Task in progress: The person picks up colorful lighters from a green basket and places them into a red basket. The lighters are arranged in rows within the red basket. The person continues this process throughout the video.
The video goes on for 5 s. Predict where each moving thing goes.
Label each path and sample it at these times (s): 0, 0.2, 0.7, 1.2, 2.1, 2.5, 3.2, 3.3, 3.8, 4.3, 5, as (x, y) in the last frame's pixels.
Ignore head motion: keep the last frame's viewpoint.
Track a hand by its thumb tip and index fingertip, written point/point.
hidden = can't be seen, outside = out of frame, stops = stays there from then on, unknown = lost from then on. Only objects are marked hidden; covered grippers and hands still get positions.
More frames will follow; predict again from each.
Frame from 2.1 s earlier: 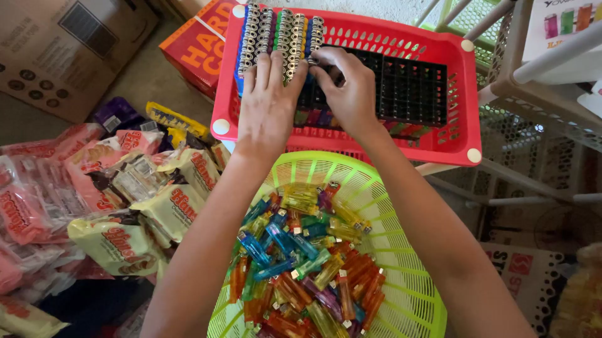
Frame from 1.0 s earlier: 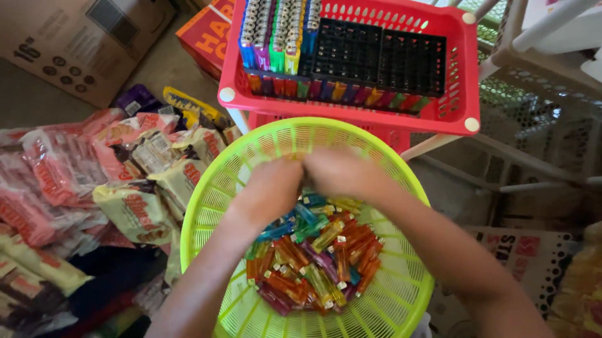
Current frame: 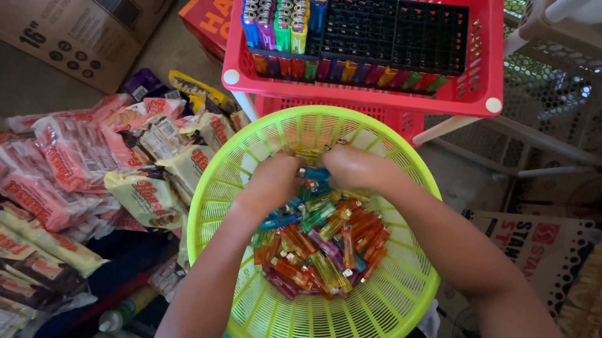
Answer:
blue lighter: (316, 174) (316, 170) (320, 165) (313, 160) (309, 151) (306, 148) (307, 130) (312, 111) (326, 15) (323, 22) (324, 25)
left hand: (299, 181)/(302, 172) (301, 178)/(304, 164) (302, 165)/(309, 150) (301, 158)/(306, 145) (299, 149)/(299, 136) (297, 147)/(296, 134) (298, 134)/(299, 118) (299, 123)/(303, 98) (301, 36)/outside (297, 44)/outside (297, 46)/outside
right hand: (336, 188)/(331, 178) (335, 182)/(327, 170) (330, 178)/(324, 161) (323, 170)/(321, 155) (316, 162)/(316, 148) (312, 152)/(312, 136) (312, 136)/(313, 117) (318, 122)/(319, 102) (331, 14)/outside (330, 20)/(334, 4) (332, 17)/outside

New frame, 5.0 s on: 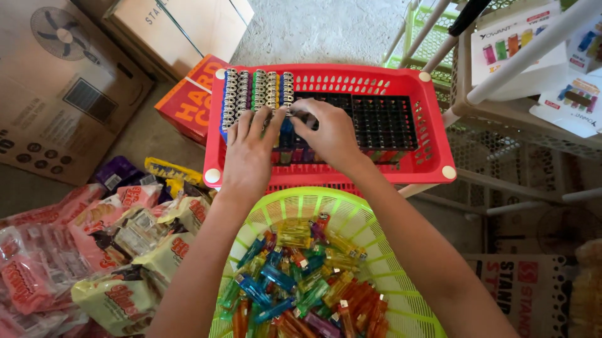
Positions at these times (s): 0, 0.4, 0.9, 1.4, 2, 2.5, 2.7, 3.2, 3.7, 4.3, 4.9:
left hand: (265, 144)/(280, 109) (267, 144)/(280, 109) (260, 148)/(275, 106) (278, 237)/(277, 230) (277, 288)/(278, 285) (286, 281)/(280, 269) (292, 270)/(290, 261) (293, 268)/(291, 257) (294, 269)/(291, 257) (293, 263)/(290, 252) (292, 262)/(290, 249)
right hand: (293, 120)/(294, 106) (292, 121)/(291, 105) (298, 121)/(295, 103) (297, 254)/(291, 253) (306, 291)/(306, 279) (306, 276)/(300, 267) (309, 264)/(304, 254) (307, 265)/(306, 255) (306, 266)/(304, 253) (306, 261)/(303, 248) (306, 259)/(303, 247)

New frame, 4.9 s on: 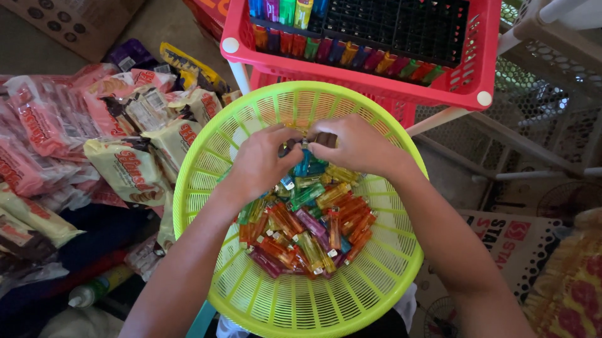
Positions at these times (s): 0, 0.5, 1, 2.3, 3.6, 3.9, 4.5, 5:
blue lighter: (305, 157) (306, 157) (306, 157) (327, 7) (322, 2) (322, 1) (323, 9) (323, 9)
left hand: (299, 149)/(299, 138) (298, 148)/(297, 139) (295, 144)/(297, 138) (298, 27)/outside (296, 18)/outside (286, 20)/outside (280, 122)/(276, 133) (285, 178)/(288, 176)
right hand: (313, 150)/(312, 140) (312, 150)/(313, 141) (312, 151)/(312, 142) outside outside outside (292, 132)/(293, 128) (314, 181)/(316, 172)

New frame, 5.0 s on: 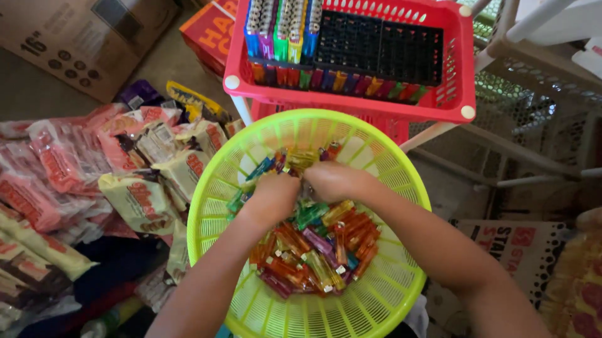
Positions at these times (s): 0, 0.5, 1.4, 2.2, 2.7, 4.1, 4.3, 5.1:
blue lighter: hidden hidden (295, 156) (298, 157) (296, 154) (314, 56) stops
left hand: (286, 197)/(289, 195) (290, 185)/(293, 181) (292, 157)/(287, 145) (293, 157)/(291, 144) (291, 152)/(289, 140) (313, 53)/(313, 39) (312, 51)/(314, 36) (310, 41)/(313, 35)
right hand: (313, 198)/(315, 190) (319, 191)/(315, 185) (303, 155)/(301, 139) (304, 156)/(303, 141) (300, 154)/(298, 136) (333, 86)/(326, 49) (333, 89)/(325, 55) (332, 92)/(323, 54)

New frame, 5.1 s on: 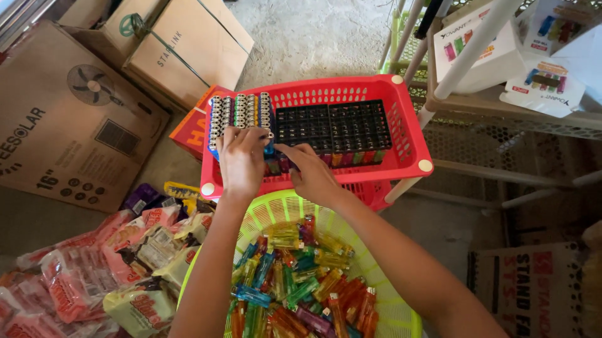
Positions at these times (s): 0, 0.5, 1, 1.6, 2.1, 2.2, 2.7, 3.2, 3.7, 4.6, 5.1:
blue lighter: hidden hidden hidden hidden hidden hidden hidden hidden (271, 262) (274, 240) (274, 239)
left hand: (264, 139)/(265, 135) (263, 139)/(265, 132) (262, 140)/(262, 130) (261, 141)/(261, 136) (261, 144)/(260, 131) (260, 147)/(261, 132) (258, 240)/(259, 239) (271, 249)/(270, 245) (277, 246)/(269, 244) (267, 233)/(265, 227) (266, 232)/(267, 226)
right hand: (295, 173)/(279, 145) (295, 174)/(278, 144) (292, 175)/(277, 144) (291, 176)/(275, 146) (280, 173)/(272, 145) (280, 171)/(273, 145) (282, 244)/(272, 244) (301, 250)/(291, 248) (284, 249)/(284, 242) (279, 229)/(277, 225) (277, 228)/(277, 222)

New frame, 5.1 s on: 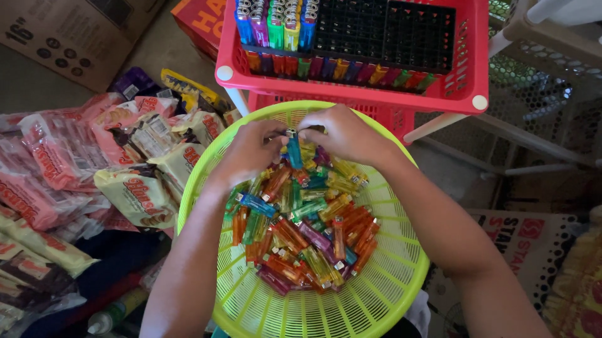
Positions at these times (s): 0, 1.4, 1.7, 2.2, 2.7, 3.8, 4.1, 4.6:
blue lighter: (293, 150) (321, 59) (324, 50) (316, 46) (315, 40) (311, 36) stops
left hand: (287, 141)/(287, 135) (292, 81)/(307, 50) (282, 73)/(318, 33) (280, 73)/(315, 26) (279, 69)/(310, 17) (276, 67)/(304, 21) (275, 74)/(296, 26) (284, 153)/(287, 153)
right hand: (302, 138)/(300, 133) (325, 68)/(325, 52) (321, 59)/(324, 41) (315, 56)/(314, 38) (320, 56)/(326, 19) (324, 56)/(321, 29) (325, 54)/(324, 28) (311, 130)/(305, 132)

